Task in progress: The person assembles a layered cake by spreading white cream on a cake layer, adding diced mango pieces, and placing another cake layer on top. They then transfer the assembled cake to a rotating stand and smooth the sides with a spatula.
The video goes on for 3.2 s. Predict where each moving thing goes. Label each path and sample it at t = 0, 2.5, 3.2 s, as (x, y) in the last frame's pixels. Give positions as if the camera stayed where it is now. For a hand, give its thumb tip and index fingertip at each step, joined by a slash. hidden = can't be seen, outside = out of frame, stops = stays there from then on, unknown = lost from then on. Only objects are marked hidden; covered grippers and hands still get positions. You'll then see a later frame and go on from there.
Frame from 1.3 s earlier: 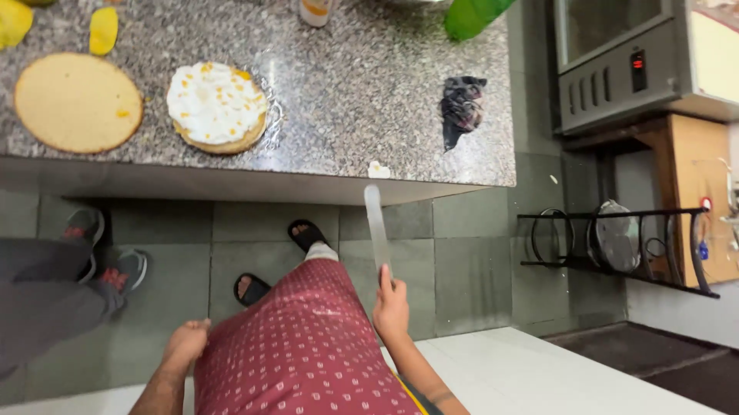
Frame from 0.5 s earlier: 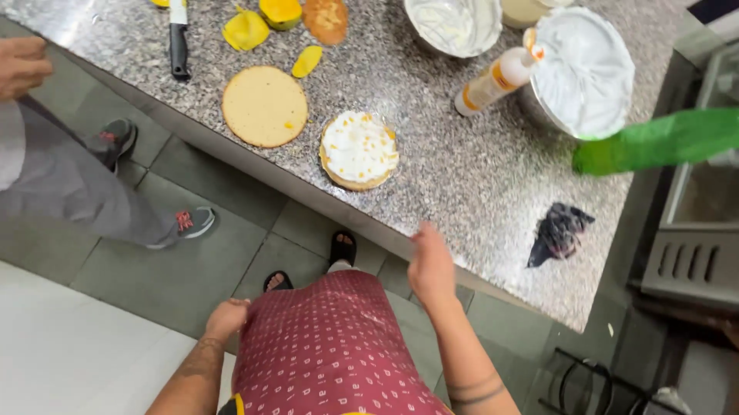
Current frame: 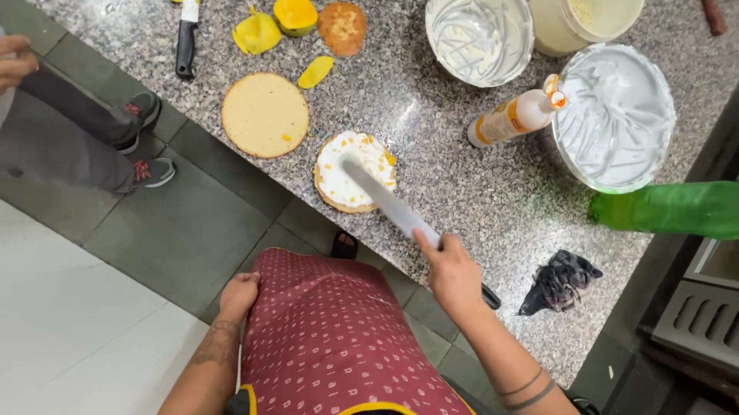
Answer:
black-handled icing spatula: (413, 227) (436, 142) (436, 142)
left hand: (257, 275)/(254, 278) (300, 253)/(304, 260) (241, 283)/(245, 288)
right hand: (433, 262)/(417, 236) outside (425, 124)/(419, 116)

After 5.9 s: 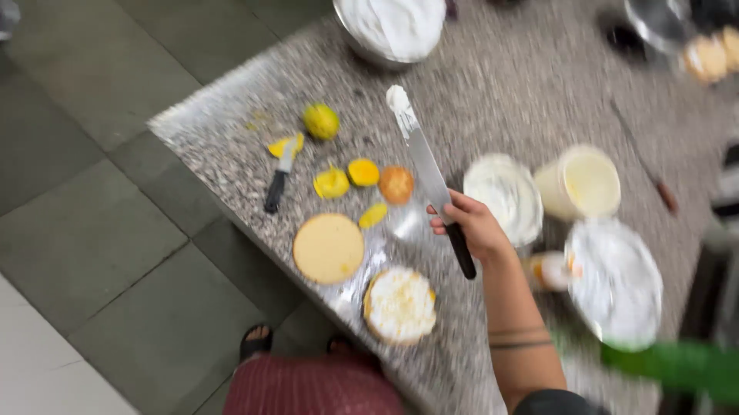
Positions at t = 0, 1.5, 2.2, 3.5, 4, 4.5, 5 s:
black-handled icing spatula: (431, 179) (499, 380) (478, 404) outside outside (497, 350) (478, 356)
right hand: (446, 206)/(435, 192) outside/(502, 390) outside/(480, 414) outside outside (501, 390)/(509, 372) (452, 355)/(465, 334)

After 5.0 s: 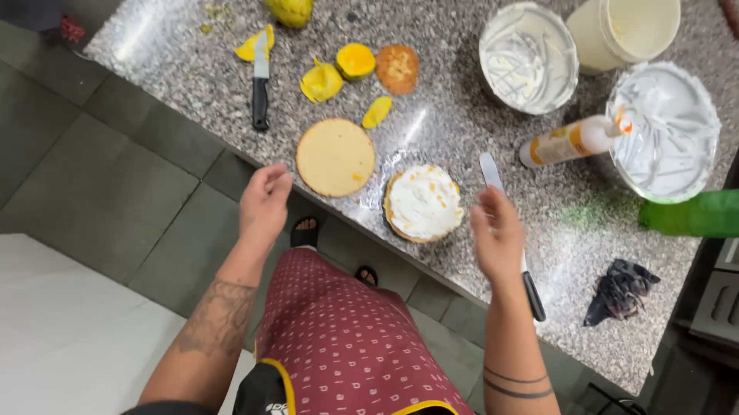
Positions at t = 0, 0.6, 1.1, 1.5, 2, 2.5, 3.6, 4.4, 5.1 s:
black-handled icing spatula: (515, 236) (515, 236) (515, 236) (515, 236) (515, 236) (515, 236) (464, 199) (540, 173) (552, 142)
plain round sponge cake layer: (335, 158) (325, 165) (326, 147) (320, 111) (365, 179) (365, 139) (400, 146) stops
left hand: (288, 178)/(285, 169) (313, 142)/(297, 137) (304, 137)/(313, 136) (279, 105)/(309, 100) (345, 176)/(357, 169) (343, 145)/(341, 138) (400, 193)/(402, 150) (430, 232)/(432, 176) (456, 232)/(458, 173)
right hand: (471, 211)/(484, 189) (344, 161)/(363, 155) (344, 145)/(354, 138) (368, 108)/(364, 108) (406, 191)/(411, 179) (412, 157)/(416, 145) (475, 232)/(486, 212) (563, 190)/(561, 167) (544, 132)/(533, 127)

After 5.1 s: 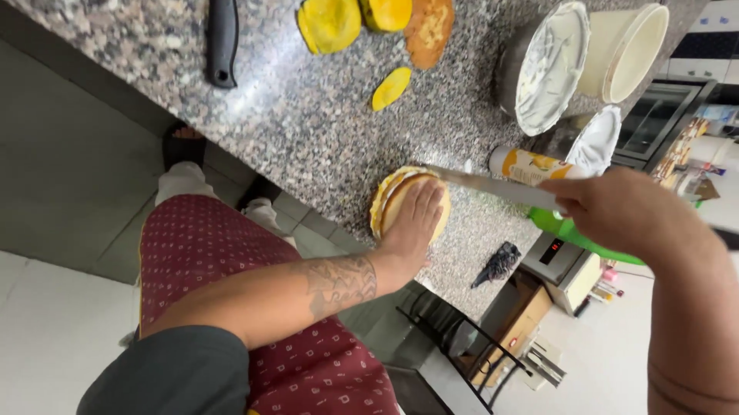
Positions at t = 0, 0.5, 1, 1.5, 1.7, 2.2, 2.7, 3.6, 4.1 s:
black-handled icing spatula: (537, 198) (487, 191) (538, 251) (578, 249) (566, 251) (735, 213) (530, 251) (619, 312) (593, 321)
left hand: (428, 263)/(438, 203) (466, 313)/(476, 255) (441, 329)/(439, 303) (392, 231)/(405, 182) (391, 215)/(395, 168) (386, 219)/(393, 176) (331, 224)/(318, 169) (320, 266)/(308, 222) (362, 281)/(353, 243)
right hand: (563, 204)/(540, 189) (516, 212)/(500, 198) (524, 218)/(503, 211) (500, 261)/(501, 242) (476, 258)/(476, 241) (511, 208)/(501, 201) (500, 237)/(503, 247) (522, 289)/(509, 266) (450, 304)/(450, 285)

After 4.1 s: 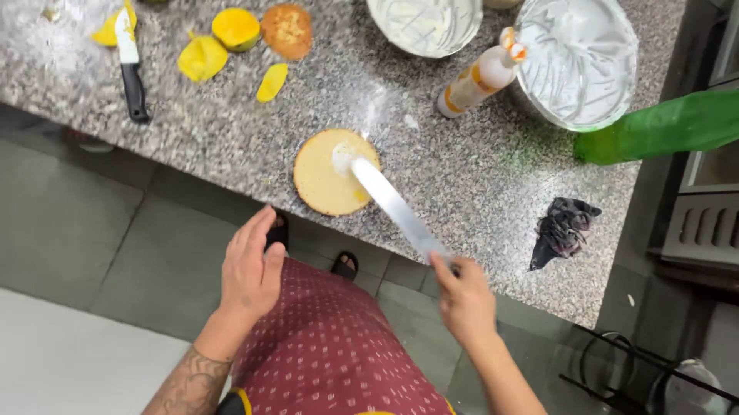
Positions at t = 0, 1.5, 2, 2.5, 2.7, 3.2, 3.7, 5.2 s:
black-handled icing spatula: (413, 227) (636, 251) (694, 133) (718, 4) outside outside outside outside
dark crumpled cloth: (563, 229) (558, 215) (646, 12) outside outside outside outside hidden
left hand: (280, 249)/(270, 216) (551, 211)/(543, 210) (631, 9)/(619, 3) outside outside outside outside outside
right hand: (441, 279)/(429, 256) (546, 263)/(557, 245) (648, 182)/(638, 178) (663, 60)/(657, 65) outside outside outside outside

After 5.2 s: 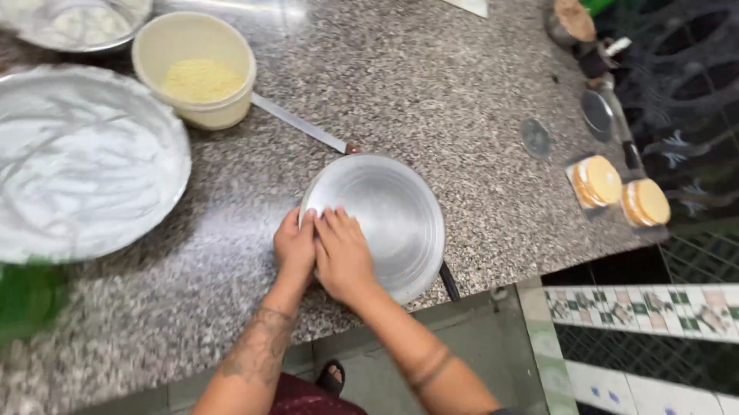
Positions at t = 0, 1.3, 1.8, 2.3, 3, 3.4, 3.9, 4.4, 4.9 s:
black-handled icing spatula: (448, 279) (448, 279) (3, 395) outside outside outside outside outside outside
plain round sponge cake layer: hidden outside outside outside outside outside outside outside (191, 324)
cake layer topped with cream and mango: hidden hidden outside outside outside outside outside outside (87, 283)
metal rotating cake stand: (372, 228) (271, 277) (237, 275) (247, 253) stops
left hand: (314, 214)/(311, 208) (152, 291)/(172, 280) (154, 283)/(168, 272) outside outside outside outside outside (173, 353)/(223, 360)
right hand: (331, 250)/(333, 225) (376, 219)/(380, 200) unknown

